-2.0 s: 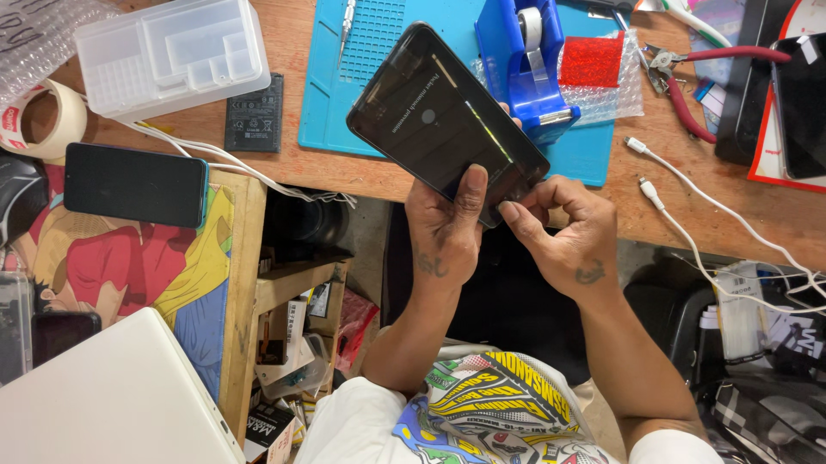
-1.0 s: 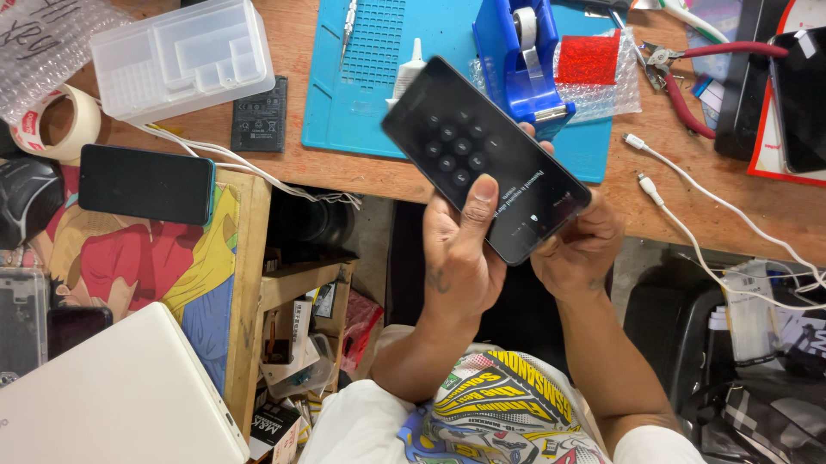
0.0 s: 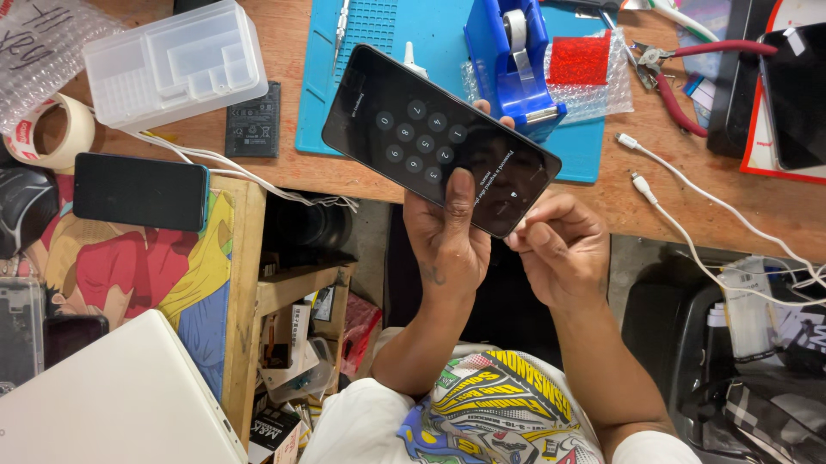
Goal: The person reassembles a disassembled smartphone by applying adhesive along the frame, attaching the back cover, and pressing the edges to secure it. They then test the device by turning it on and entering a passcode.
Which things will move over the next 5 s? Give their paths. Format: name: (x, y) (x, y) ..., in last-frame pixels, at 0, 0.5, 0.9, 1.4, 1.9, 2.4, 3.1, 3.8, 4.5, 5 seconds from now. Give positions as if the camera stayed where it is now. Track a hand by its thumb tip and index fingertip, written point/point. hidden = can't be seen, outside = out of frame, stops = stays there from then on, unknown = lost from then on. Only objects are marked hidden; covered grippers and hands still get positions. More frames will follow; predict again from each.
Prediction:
black smartphone: (441, 139) (441, 145) (446, 143) (450, 149) (438, 160) (412, 159) (429, 138) (460, 140) (471, 158) (468, 164)
strip of clear tape: hidden hidden hidden hidden hidden (541, 101) (570, 182) (503, 219) (513, 236) hidden
left hand: (465, 177)/(450, 120) (473, 184)/(457, 131) (480, 189)/(476, 154) (486, 193)/(487, 140) (483, 192)/(477, 166) (461, 188)/(456, 162) (470, 179)/(469, 153) (484, 191)/(476, 169) (505, 221)/(493, 169) (505, 220)/(489, 178)
right hand: (541, 230)/(536, 219) (524, 227)/(524, 215) (532, 220)/(522, 205) (517, 219)/(513, 192) (508, 255)/(524, 198) (553, 113)/(553, 101) (573, 185)/(578, 178) (503, 230)/(530, 213) (515, 254)/(525, 246) (508, 219)/(513, 209)

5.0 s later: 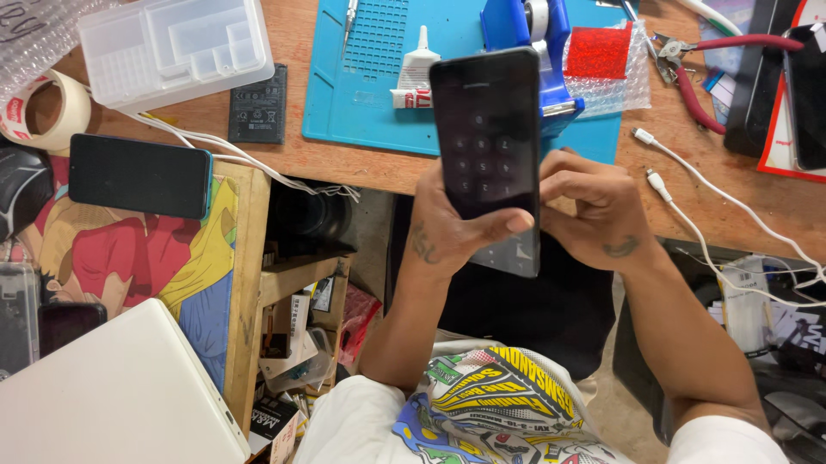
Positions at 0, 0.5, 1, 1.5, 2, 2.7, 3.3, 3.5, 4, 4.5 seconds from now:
black smartphone: (490, 157) (488, 175) (530, 231) (474, 196) (477, 191) (509, 208) (505, 212) (505, 214) (510, 231) (530, 247)
strip of clear tape: hidden hidden hidden (566, 83) (571, 127) (552, 178) (545, 179) (543, 188) (544, 218) (541, 236)
left hand: (529, 218)/(510, 172) (404, 249)/(456, 177) (530, 214)/(537, 194) (463, 171)/(473, 169) (468, 165)/(477, 165) (514, 193)/(513, 177) (503, 196)/(508, 179) (499, 193)/(509, 170) (531, 212)/(530, 196) (513, 237)/(539, 217)
right hand: (527, 215)/(532, 205) (582, 160)/(577, 152) (600, 112)/(592, 107) (580, 107)/(579, 103) (564, 140)/(567, 137) (562, 190)/(581, 175) (566, 181)/(580, 138) (568, 181)/(569, 153) (558, 216)/(557, 184) (555, 240)/(579, 202)

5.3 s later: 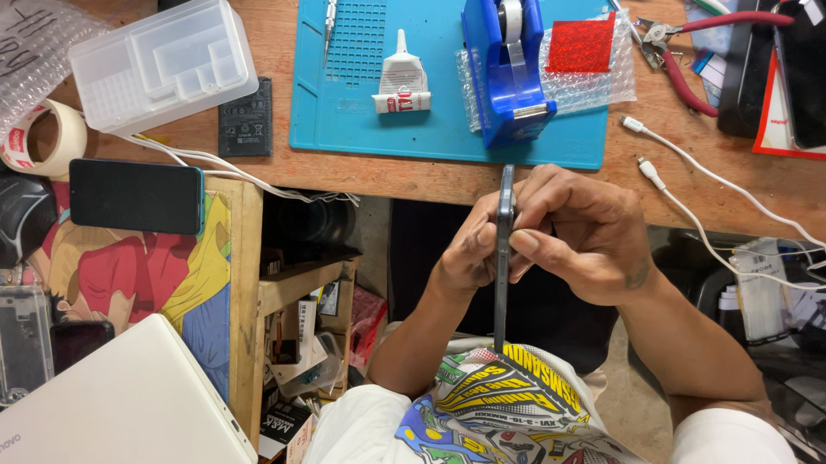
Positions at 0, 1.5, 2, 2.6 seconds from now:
black smartphone: (502, 251) (499, 253) (494, 240) (466, 191)
left hand: (480, 232)/(540, 217) (468, 221)/(534, 216) (461, 199)/(517, 187) (459, 198)/(460, 157)
right hand: (525, 237)/(522, 229) (517, 222)/(518, 209) (513, 221)/(515, 208) (522, 229)/(528, 211)

